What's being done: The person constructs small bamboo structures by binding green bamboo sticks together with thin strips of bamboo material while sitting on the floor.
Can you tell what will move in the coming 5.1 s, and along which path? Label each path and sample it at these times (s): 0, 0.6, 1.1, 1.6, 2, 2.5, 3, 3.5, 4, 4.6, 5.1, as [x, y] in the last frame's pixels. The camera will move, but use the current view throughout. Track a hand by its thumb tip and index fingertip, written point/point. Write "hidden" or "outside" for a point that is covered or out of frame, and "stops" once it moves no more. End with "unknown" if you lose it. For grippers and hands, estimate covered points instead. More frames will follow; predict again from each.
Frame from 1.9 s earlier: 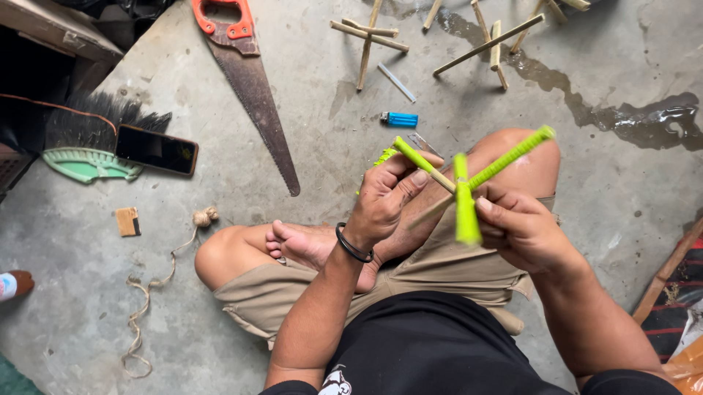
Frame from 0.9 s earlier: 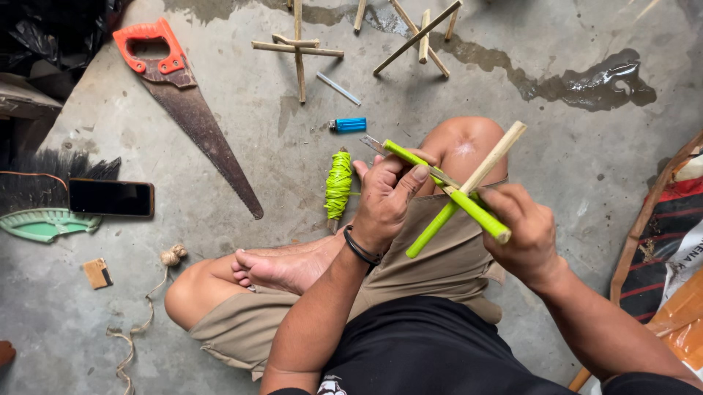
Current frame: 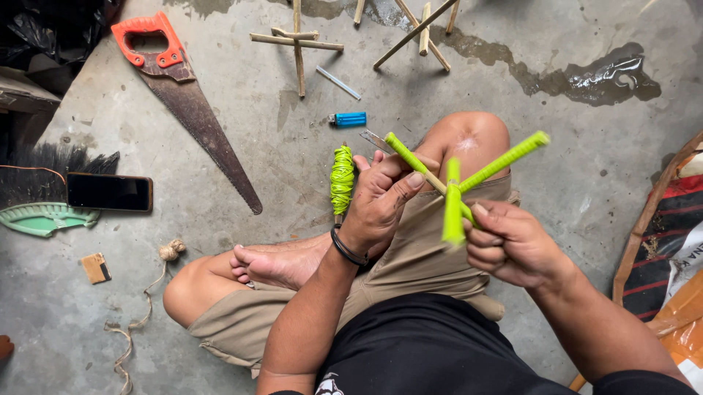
bamboo cross frame wrapped in green strip: [453, 191] [448, 199] [450, 192] [456, 188] [445, 191] [440, 181] [441, 185] [445, 185] [438, 179] [439, 191] [446, 178]
right hand: [486, 201]/[474, 220] [476, 203]/[472, 209] [461, 199]/[466, 194] [466, 204]/[468, 194] [472, 203]/[456, 214] [464, 197]/[467, 196] [453, 201]/[460, 190] [477, 190]/[472, 203] [455, 197]/[462, 190] [460, 199]/[443, 216] [466, 195]/[464, 189]

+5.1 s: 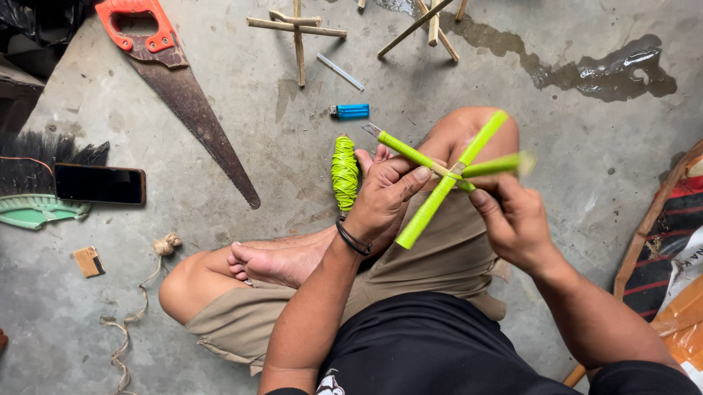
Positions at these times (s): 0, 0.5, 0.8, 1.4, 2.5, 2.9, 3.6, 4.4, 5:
bamboo cross frame wrapped in green strip: [453, 176] [437, 175] [439, 173] [442, 183] [443, 167] [436, 178] [432, 178] [425, 171] [427, 182]
left hand: [424, 171]/[442, 167] [426, 167]/[433, 169] [419, 167]/[435, 162] [417, 172]/[428, 173] [416, 168]/[427, 165] [419, 175]/[431, 170] [410, 170]/[425, 162] [411, 169]/[421, 168] [410, 174]/[420, 161]
right hand: [473, 194]/[471, 187] [453, 202]/[462, 186] [464, 191]/[471, 186] [476, 188]/[461, 201] [471, 188]/[471, 176] [471, 202]/[458, 199] [454, 188]/[457, 181] [451, 198]/[450, 181] [458, 196]/[450, 193]

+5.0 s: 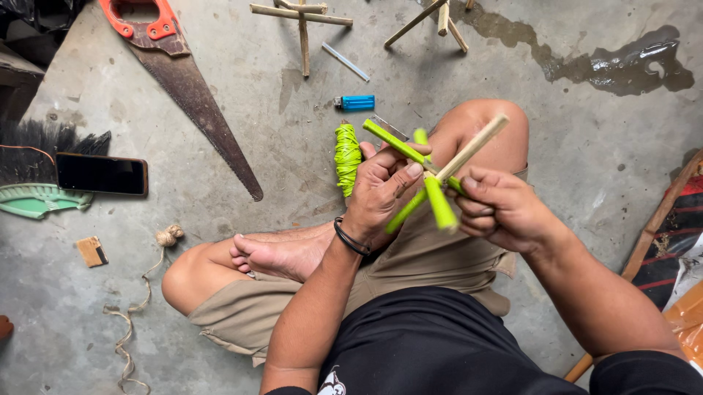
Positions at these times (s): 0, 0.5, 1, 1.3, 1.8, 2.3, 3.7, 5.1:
bamboo cross frame wrapped in green strip: [434, 176] [438, 169] [439, 172] [431, 162] [431, 166] [430, 167] [427, 163] [437, 199]
left hand: [416, 167]/[427, 153] [416, 164]/[426, 158] [419, 174]/[430, 166] [421, 164]/[424, 168] [414, 165]/[427, 152] [419, 165]/[419, 170] [410, 179]/[419, 168] [418, 192]/[429, 182]
right hand: [465, 190]/[458, 187] [456, 187]/[459, 174] [471, 178]/[467, 189] [452, 191]/[454, 168] [472, 168]/[462, 173] [450, 195]/[453, 182] [449, 191]/[432, 157] [457, 212]/[434, 203]

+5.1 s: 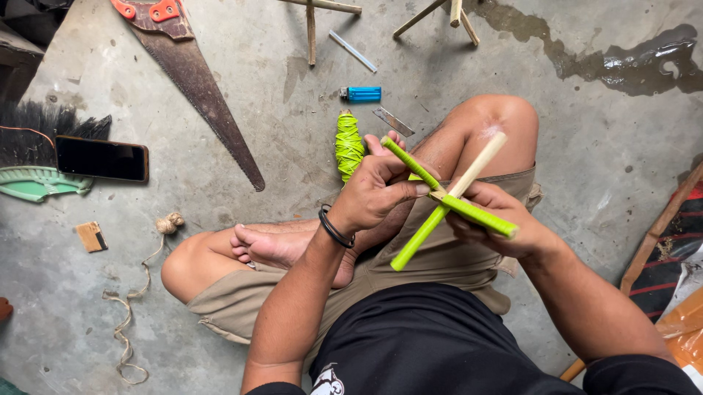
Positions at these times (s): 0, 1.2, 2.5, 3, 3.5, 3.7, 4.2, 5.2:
bamboo cross frame wrapped in green strip: [443, 197] [444, 180] [451, 157] [451, 163] [452, 193] [443, 183] [454, 178] [459, 184]
left hand: [424, 190]/[435, 180] [420, 187]/[427, 175] [438, 161]/[439, 160] [434, 163]/[431, 163] [436, 185]/[443, 170] [431, 179]/[435, 169] [434, 176]/[434, 172] [441, 181]/[442, 176]
right hand: [462, 211]/[439, 201] [447, 194]/[453, 187] [465, 169]/[468, 167] [471, 177]/[462, 179] [472, 189]/[453, 193] [460, 202]/[449, 192] [458, 180]/[468, 169] [472, 196]/[464, 177]

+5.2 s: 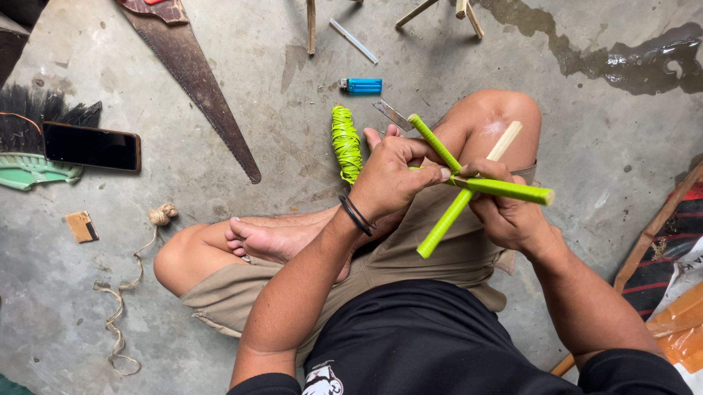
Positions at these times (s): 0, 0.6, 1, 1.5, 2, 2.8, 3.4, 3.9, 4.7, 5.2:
bamboo cross frame wrapped in green strip: [462, 180] [472, 192] [477, 177] [471, 136] [472, 140] [476, 154] [473, 160] [477, 167] [458, 156] [458, 163]
left hand: [445, 176]/[446, 171] [445, 190]/[455, 180] [451, 183]/[457, 171] [446, 143]/[452, 138] [446, 142]/[448, 136] [460, 163]/[461, 164] [458, 163]/[449, 168] [465, 172]/[462, 157] [451, 166]/[448, 167] [443, 172]/[432, 177]
right hand: [474, 192]/[468, 173] [489, 204]/[476, 182] [486, 203]/[472, 172] [469, 155]/[482, 144] [471, 156]/[483, 156] [485, 170]/[479, 165] [487, 169]/[482, 167] [501, 170]/[488, 170] [475, 161]/[475, 159] [476, 167]/[480, 161]

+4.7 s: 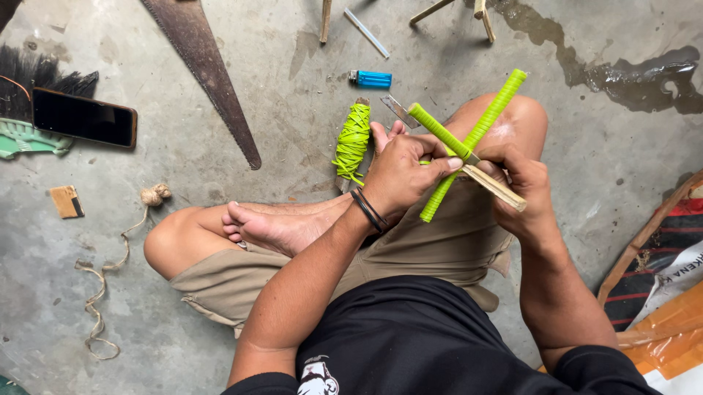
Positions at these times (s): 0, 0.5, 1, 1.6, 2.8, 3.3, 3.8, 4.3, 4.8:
bamboo cross frame wrapped in green strip: [465, 157] [464, 163] [459, 163] [463, 167] [480, 205] [484, 213] [486, 219] [475, 196] [466, 191]
left hand: [457, 166]/[453, 167] [449, 171]/[437, 176] [441, 169]/[429, 179] [447, 171]/[432, 180] [466, 199]/[463, 196] [467, 207]/[456, 197] [471, 205]/[480, 162] [464, 184]/[459, 177] [451, 186]/[451, 186]
right hand: [481, 162]/[481, 161] [481, 168]/[486, 163] [484, 174]/[475, 160] [480, 174]/[482, 156] [506, 207]/[495, 200] [504, 214]/[490, 203] [488, 212]/[494, 213] [495, 189]/[497, 193] [469, 141]/[473, 151]

